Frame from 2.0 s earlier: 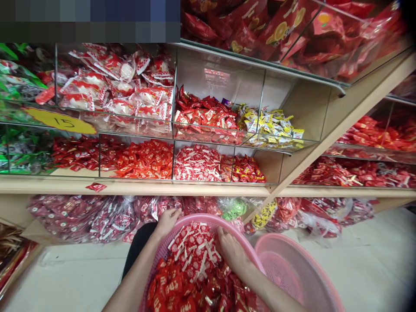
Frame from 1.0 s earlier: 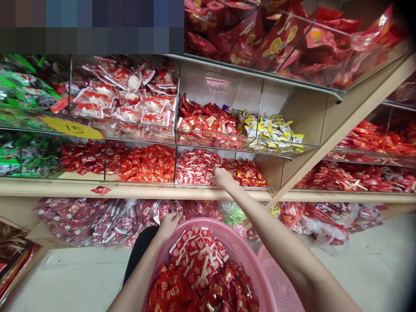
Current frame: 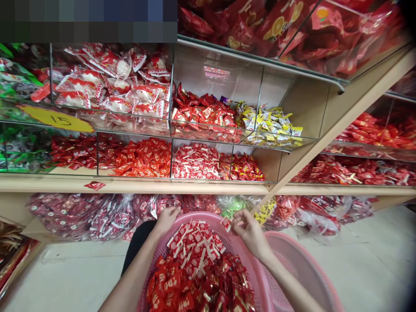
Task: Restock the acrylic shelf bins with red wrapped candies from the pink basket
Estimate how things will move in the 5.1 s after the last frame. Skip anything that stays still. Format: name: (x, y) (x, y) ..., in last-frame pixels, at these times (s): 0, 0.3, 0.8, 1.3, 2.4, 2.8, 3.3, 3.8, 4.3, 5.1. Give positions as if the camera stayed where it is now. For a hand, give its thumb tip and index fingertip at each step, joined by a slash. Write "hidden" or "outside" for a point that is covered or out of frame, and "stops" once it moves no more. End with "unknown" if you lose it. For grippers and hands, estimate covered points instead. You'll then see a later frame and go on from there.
red-and-white wrapped candy: (226, 224) (223, 234) (219, 234) hidden hidden hidden hidden hidden hidden hidden
red-and-white wrapped candy: hidden hidden hidden hidden hidden (208, 174) (210, 205) (216, 226) hidden hidden
right hand: (233, 222)/(235, 219) (226, 235)/(226, 234) (221, 235)/(222, 237) (224, 237)/(222, 235) (207, 180)/(209, 171) (206, 179)/(208, 172) (215, 206)/(217, 205) (220, 230)/(216, 227) (214, 230)/(212, 225) (216, 201)/(216, 200)

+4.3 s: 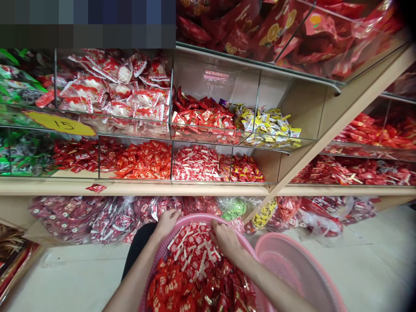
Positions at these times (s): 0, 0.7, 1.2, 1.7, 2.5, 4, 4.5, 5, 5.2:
red-and-white wrapped candy: hidden hidden hidden (212, 171) (212, 224) hidden hidden hidden hidden
right hand: (215, 232)/(213, 227) (216, 203)/(217, 202) unknown

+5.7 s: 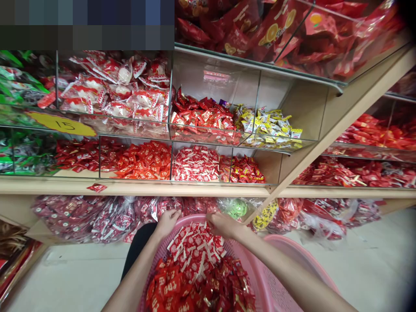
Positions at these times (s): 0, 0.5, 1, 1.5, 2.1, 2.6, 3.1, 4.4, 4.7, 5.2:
red-and-white wrapped candy: hidden hidden hidden (208, 175) (211, 168) (201, 219) (201, 220) hidden hidden hidden
right hand: (215, 229)/(212, 226) (211, 223)/(206, 223) (207, 173)/(207, 169) (206, 181)/(207, 175) (208, 172)/(211, 167) (206, 227)/(203, 220) (207, 221)/(202, 223) (211, 179)/(208, 177) stops

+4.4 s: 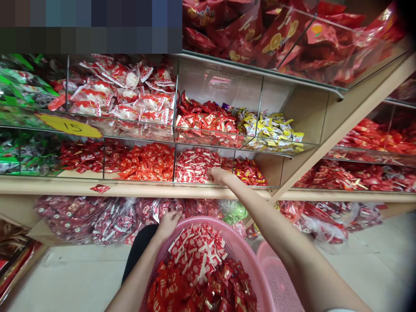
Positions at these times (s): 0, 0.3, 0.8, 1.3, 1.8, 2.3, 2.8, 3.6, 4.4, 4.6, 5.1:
small bunch of red-and-white candies: hidden hidden hidden (208, 176) (208, 175) (189, 224) (187, 224) hidden hidden hidden hidden
small bunch of red-and-white candies: hidden hidden hidden hidden hidden hidden hidden hidden (207, 177) (210, 174) (212, 240)
right hand: (214, 181)/(210, 179) (211, 180)/(208, 178) (212, 180)/(209, 179) (212, 182)/(210, 181) (209, 182)/(205, 177) (196, 229)/(188, 225) (191, 228)/(188, 229) (201, 183)/(203, 179) (207, 181)/(209, 176) (210, 178)/(212, 173) (218, 247)/(213, 240)

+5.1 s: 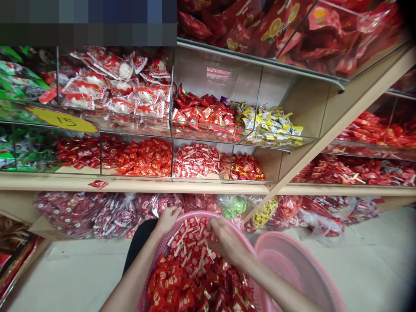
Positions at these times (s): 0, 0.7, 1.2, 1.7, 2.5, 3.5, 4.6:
small bunch of red-and-white candies: hidden hidden hidden hidden (201, 166) (206, 166) (194, 226)
right hand: (215, 240)/(211, 233) (215, 260)/(207, 254) (197, 259)/(191, 254) (200, 215)/(195, 213) (202, 171)/(200, 165) (208, 171)/(206, 166) (199, 229)/(195, 227)

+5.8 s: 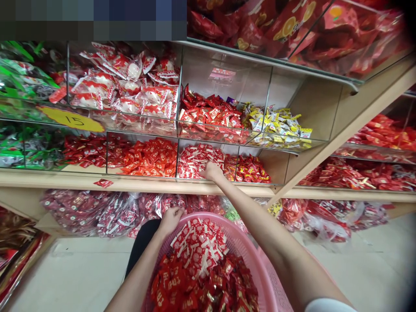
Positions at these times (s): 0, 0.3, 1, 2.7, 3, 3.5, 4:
red-and-white wrapped candy: hidden (203, 172) (224, 198) hidden hidden hidden hidden
red-and-white wrapped candy: hidden hidden hidden (201, 169) (203, 170) (218, 215) (219, 236)

